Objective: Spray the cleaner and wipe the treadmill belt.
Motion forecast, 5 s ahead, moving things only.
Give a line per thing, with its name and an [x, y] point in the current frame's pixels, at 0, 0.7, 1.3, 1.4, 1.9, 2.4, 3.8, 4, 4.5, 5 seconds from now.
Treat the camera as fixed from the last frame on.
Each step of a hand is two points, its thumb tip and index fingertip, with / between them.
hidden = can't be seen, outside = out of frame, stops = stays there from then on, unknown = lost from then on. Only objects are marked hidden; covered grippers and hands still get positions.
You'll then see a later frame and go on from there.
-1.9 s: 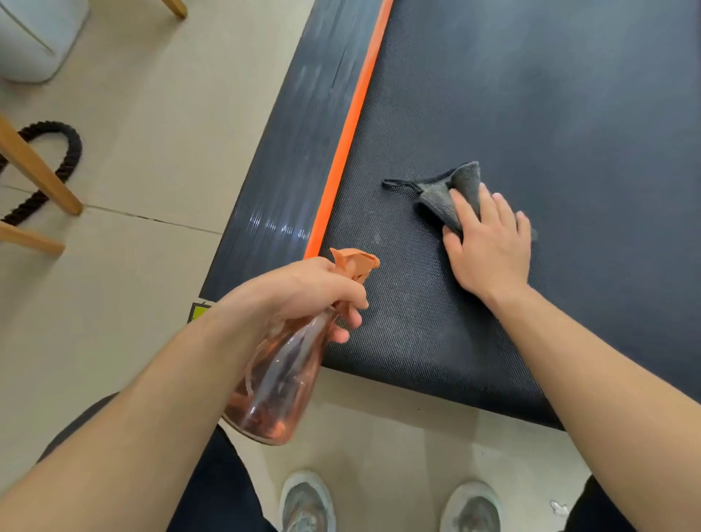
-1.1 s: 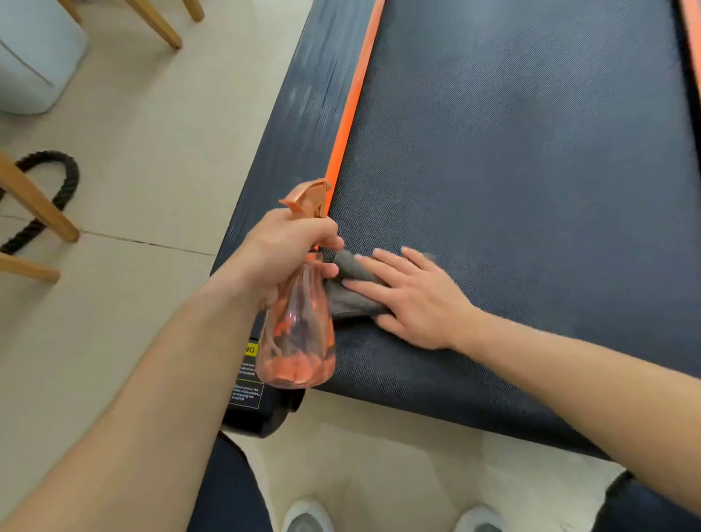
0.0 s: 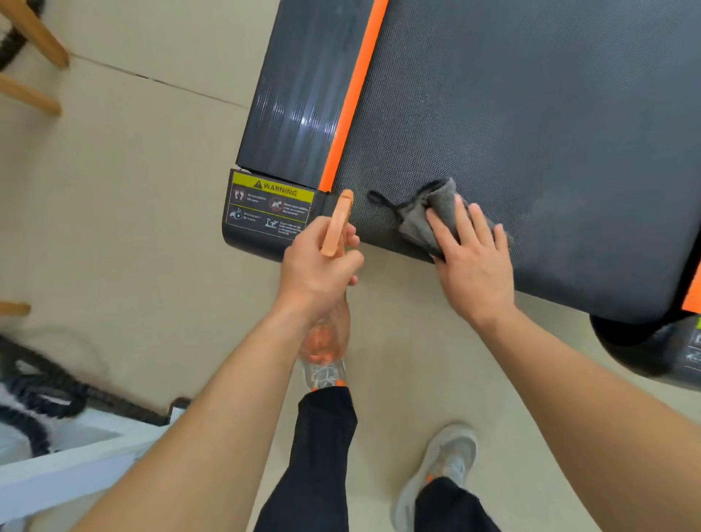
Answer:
orange translucent spray bottle: [328, 302] [463, 312] [471, 283] [471, 284] [449, 300] [412, 282] [477, 314] [519, 310] [553, 295] [510, 309]
gray and green rag: [430, 217] [602, 257] [640, 236] [641, 235] [631, 214] [523, 183] [571, 293] [582, 317] [575, 364] [634, 313]
left hand: [355, 256]/[362, 225] [519, 281]/[511, 270] [528, 254]/[527, 257] [530, 255]/[531, 258] [520, 271]/[516, 240] [460, 243]/[484, 207] [522, 305]/[584, 287] [585, 316]/[589, 295] [615, 308]/[616, 301] [584, 332]/[579, 298]
right hand: [441, 256]/[436, 210] [569, 283]/[613, 255] [608, 248]/[652, 233] [607, 249]/[652, 233] [599, 231]/[637, 205] [519, 214]/[530, 175] [529, 311]/[582, 294] [562, 322]/[608, 315] [584, 363]/[613, 354] [603, 310]/[646, 296]

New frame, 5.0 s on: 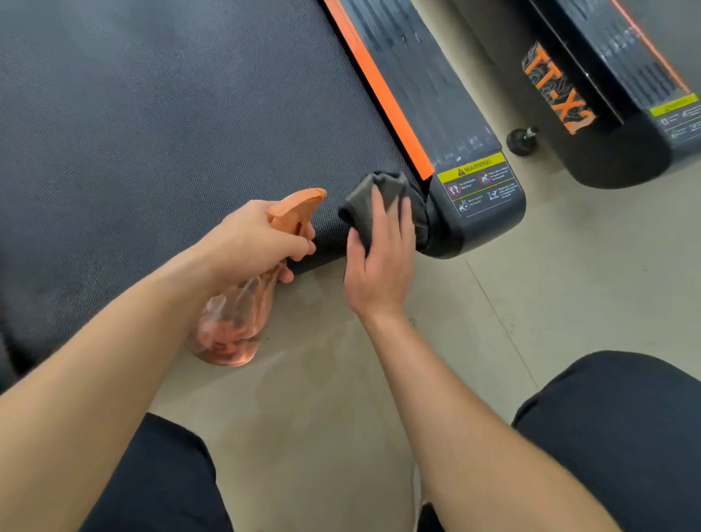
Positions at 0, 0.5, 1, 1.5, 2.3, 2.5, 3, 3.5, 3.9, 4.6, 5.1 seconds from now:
orange translucent spray bottle: [246, 294] [217, 310] [194, 306] [178, 314] [199, 357] [210, 358] [245, 358] [326, 366] [327, 375] [271, 401] [263, 378]
gray and green rag: [381, 211] [371, 187] [358, 209] [320, 243] [374, 238] [317, 286] [352, 282] [378, 347] [375, 346] [355, 314] [397, 217]
left hand: [312, 257]/[318, 234] [260, 265]/[278, 233] [241, 262]/[261, 203] [224, 271]/[242, 234] [248, 312]/[272, 278] [264, 313]/[283, 289] [285, 313]/[304, 292] [357, 325]/[367, 311] [365, 332]/[367, 324] [300, 350]/[302, 342] [287, 329]/[294, 312]
right hand: [356, 228]/[376, 191] [343, 181]/[356, 156] [347, 208]/[365, 179] [296, 264]/[302, 211] [349, 243]/[382, 215] [275, 315]/[283, 266] [370, 268]/[362, 266] [400, 312]/[383, 325] [399, 309]/[384, 321] [386, 295]/[369, 303] [380, 213]/[407, 208]

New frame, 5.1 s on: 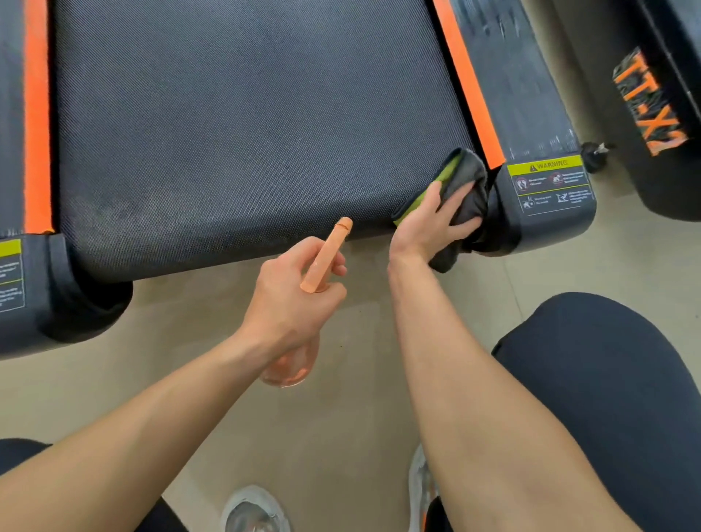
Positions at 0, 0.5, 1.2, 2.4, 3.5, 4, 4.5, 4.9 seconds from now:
orange translucent spray bottle: [299, 329] [239, 292] [171, 271] [77, 300] [120, 405] [73, 438] [65, 419] [62, 426]
gray and green rag: [455, 203] [331, 235] [298, 240] [196, 166] [261, 173] [252, 183] [218, 196] [175, 201]
left hand: [330, 288]/[341, 272] [279, 253]/[286, 238] [198, 226]/[209, 149] [64, 234]/[50, 174] [126, 321]/[125, 314] [92, 343]/[100, 321] [60, 336]/[75, 318] [60, 342]/[74, 322]
right hand: [439, 195]/[466, 196] [307, 234]/[324, 217] [262, 256]/[298, 220] [121, 227]/[105, 199] [220, 221]/[208, 178] [215, 234]/[189, 194] [232, 261]/[178, 255] [185, 271]/[136, 266]

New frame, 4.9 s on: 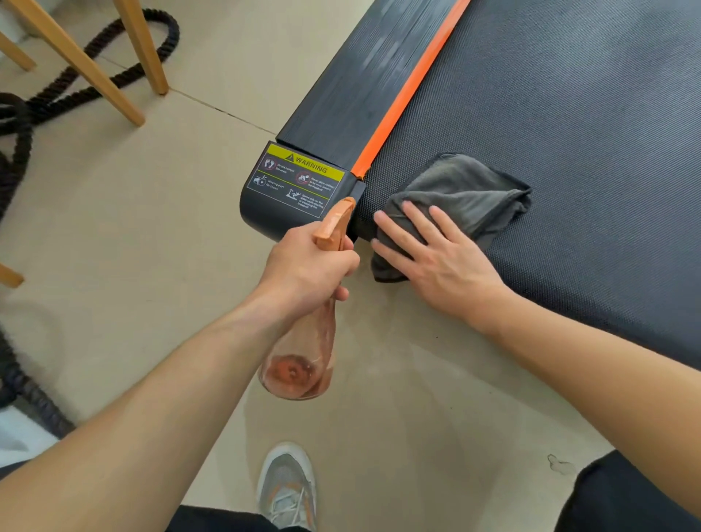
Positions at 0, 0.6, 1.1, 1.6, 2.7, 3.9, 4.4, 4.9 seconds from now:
orange translucent spray bottle: [307, 320] [307, 355] [308, 356] [312, 365] [299, 342] [320, 324] [377, 299] [408, 263]
gray and green rag: [451, 208] [443, 204] [519, 244] [535, 252] [416, 197] [446, 185] [614, 272] [531, 236]
left hand: [350, 266]/[354, 255] [357, 302]/[356, 292] [341, 309]/[344, 308] [365, 328]/[369, 320] [345, 285]/[353, 272] [366, 267]/[374, 240] [438, 248]/[440, 223] [460, 227]/[487, 192]
right hand: [414, 262]/[383, 235] [398, 258]/[372, 232] [467, 285]/[441, 254] [487, 289]/[459, 255] [386, 263]/[367, 240] [390, 220]/[388, 168] [548, 292]/[565, 246] [468, 290]/[469, 230]

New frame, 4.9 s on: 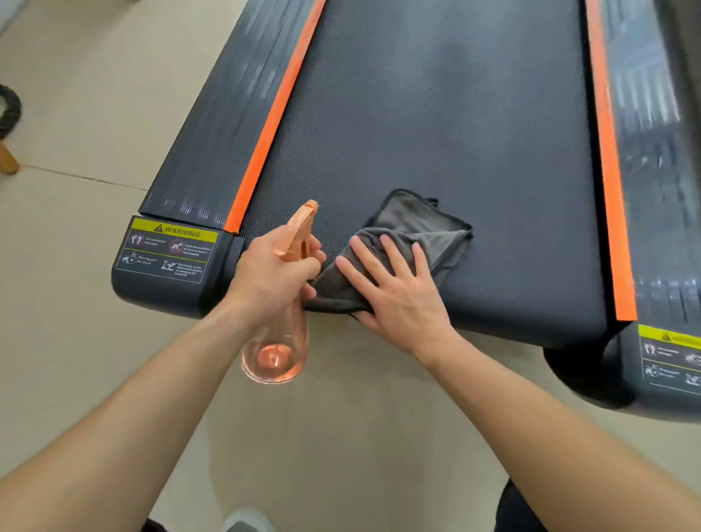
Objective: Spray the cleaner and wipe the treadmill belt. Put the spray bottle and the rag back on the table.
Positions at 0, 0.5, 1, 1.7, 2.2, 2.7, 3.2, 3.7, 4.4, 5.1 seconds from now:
orange translucent spray bottle: [280, 314] [263, 404] hidden hidden hidden hidden hidden hidden hidden hidden
gray and green rag: [400, 250] [444, 307] [377, 310] hidden hidden hidden hidden hidden hidden hidden
left hand: [321, 268]/[332, 235] [317, 327]/[331, 264] unknown
right hand: [363, 310]/[349, 257] [460, 302]/[445, 282] [398, 235]/[322, 193] unknown

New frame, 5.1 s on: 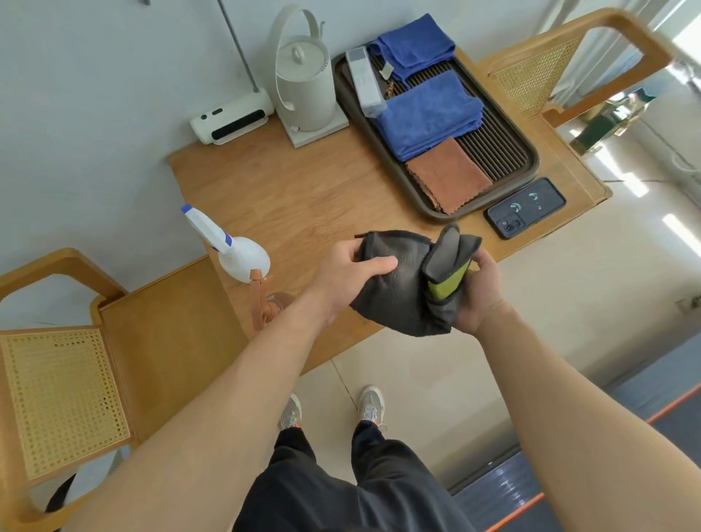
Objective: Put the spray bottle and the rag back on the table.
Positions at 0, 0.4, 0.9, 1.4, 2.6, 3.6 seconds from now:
gray and green rag: [414, 281] [399, 241] [363, 236] [361, 164] [374, 262] [371, 272]
left hand: [394, 260]/[393, 260] [414, 211]/[412, 199] [374, 178]/[383, 175] [320, 76]/[323, 75] [349, 271]/[319, 267] [356, 282]/[337, 281]
right hand: [463, 244]/[423, 251] [430, 271]/[414, 279] [387, 226]/[360, 217] [404, 180]/[410, 177] [400, 260]/[396, 233] [375, 275]/[396, 266]

